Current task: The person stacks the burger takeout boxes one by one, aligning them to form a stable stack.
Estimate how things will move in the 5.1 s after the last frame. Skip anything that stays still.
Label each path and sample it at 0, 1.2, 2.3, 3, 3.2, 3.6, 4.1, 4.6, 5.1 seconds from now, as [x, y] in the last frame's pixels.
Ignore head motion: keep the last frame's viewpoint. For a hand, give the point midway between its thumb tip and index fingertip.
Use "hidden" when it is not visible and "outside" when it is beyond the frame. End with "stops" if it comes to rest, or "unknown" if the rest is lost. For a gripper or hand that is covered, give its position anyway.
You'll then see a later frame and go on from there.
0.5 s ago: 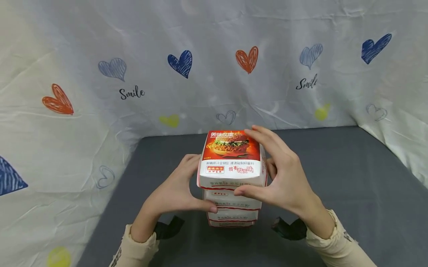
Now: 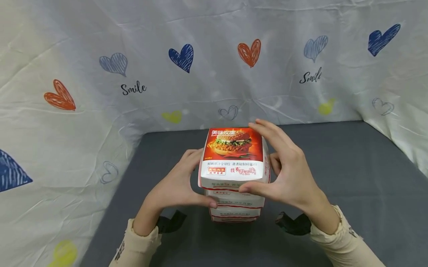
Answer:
red and white burger box: [235, 197] [235, 199] [234, 203] [236, 197] [236, 196] [235, 197] [235, 200] [237, 206] [236, 200]
right hand: [233, 154] [242, 149] [230, 165] [235, 155] [238, 153] [235, 155] [238, 156] [240, 157] [239, 153]

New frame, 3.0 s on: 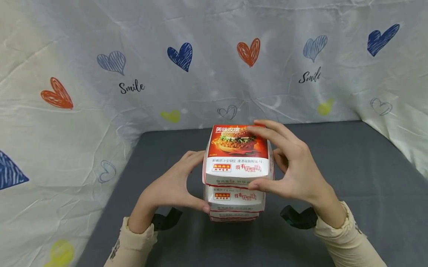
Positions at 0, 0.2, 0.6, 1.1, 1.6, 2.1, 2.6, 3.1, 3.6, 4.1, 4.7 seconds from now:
red and white burger box: [238, 156] [239, 154] [236, 157] [235, 160] [234, 165] [233, 159] [230, 168] [231, 168] [233, 160] [232, 160] [233, 165]
red and white burger box: [235, 197] [235, 196] [234, 197] [234, 200] [235, 206] [235, 200] [234, 210] [234, 209] [235, 201] [234, 201] [236, 206]

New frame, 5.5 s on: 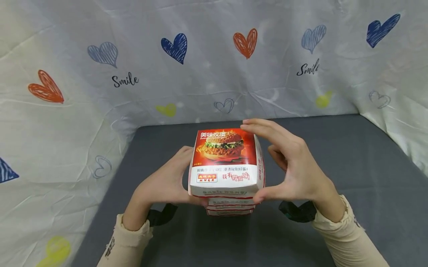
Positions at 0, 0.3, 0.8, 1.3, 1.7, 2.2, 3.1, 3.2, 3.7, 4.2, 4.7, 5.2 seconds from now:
red and white burger box: [226, 162] [228, 158] [224, 161] [225, 164] [227, 154] [228, 169] [226, 151] [227, 149] [231, 146] [231, 146] [229, 148] [229, 152]
red and white burger box: [230, 201] [231, 199] [230, 202] [231, 205] [229, 195] [231, 211] [231, 192] [230, 191] [231, 189] [232, 191] stops
left hand: [201, 177] [201, 175] [198, 176] [199, 180] [200, 178] [200, 179] [203, 180] [201, 179] [202, 177] [202, 178] [201, 180] [193, 171]
right hand: [233, 159] [233, 155] [232, 153] [233, 156] [236, 146] [236, 158] [235, 145] [235, 143] [238, 140] [239, 142] stops

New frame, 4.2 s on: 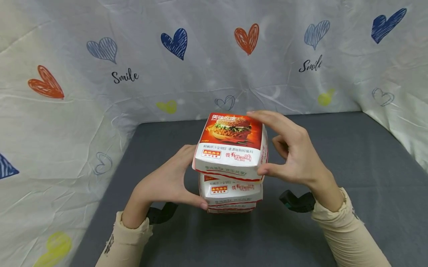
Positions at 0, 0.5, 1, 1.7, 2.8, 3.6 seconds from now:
left hand: [202, 176] [201, 177] [193, 169] [201, 179] [204, 171] [202, 165]
right hand: [238, 140] [238, 143] [239, 143] [233, 148] [235, 144] [238, 144]

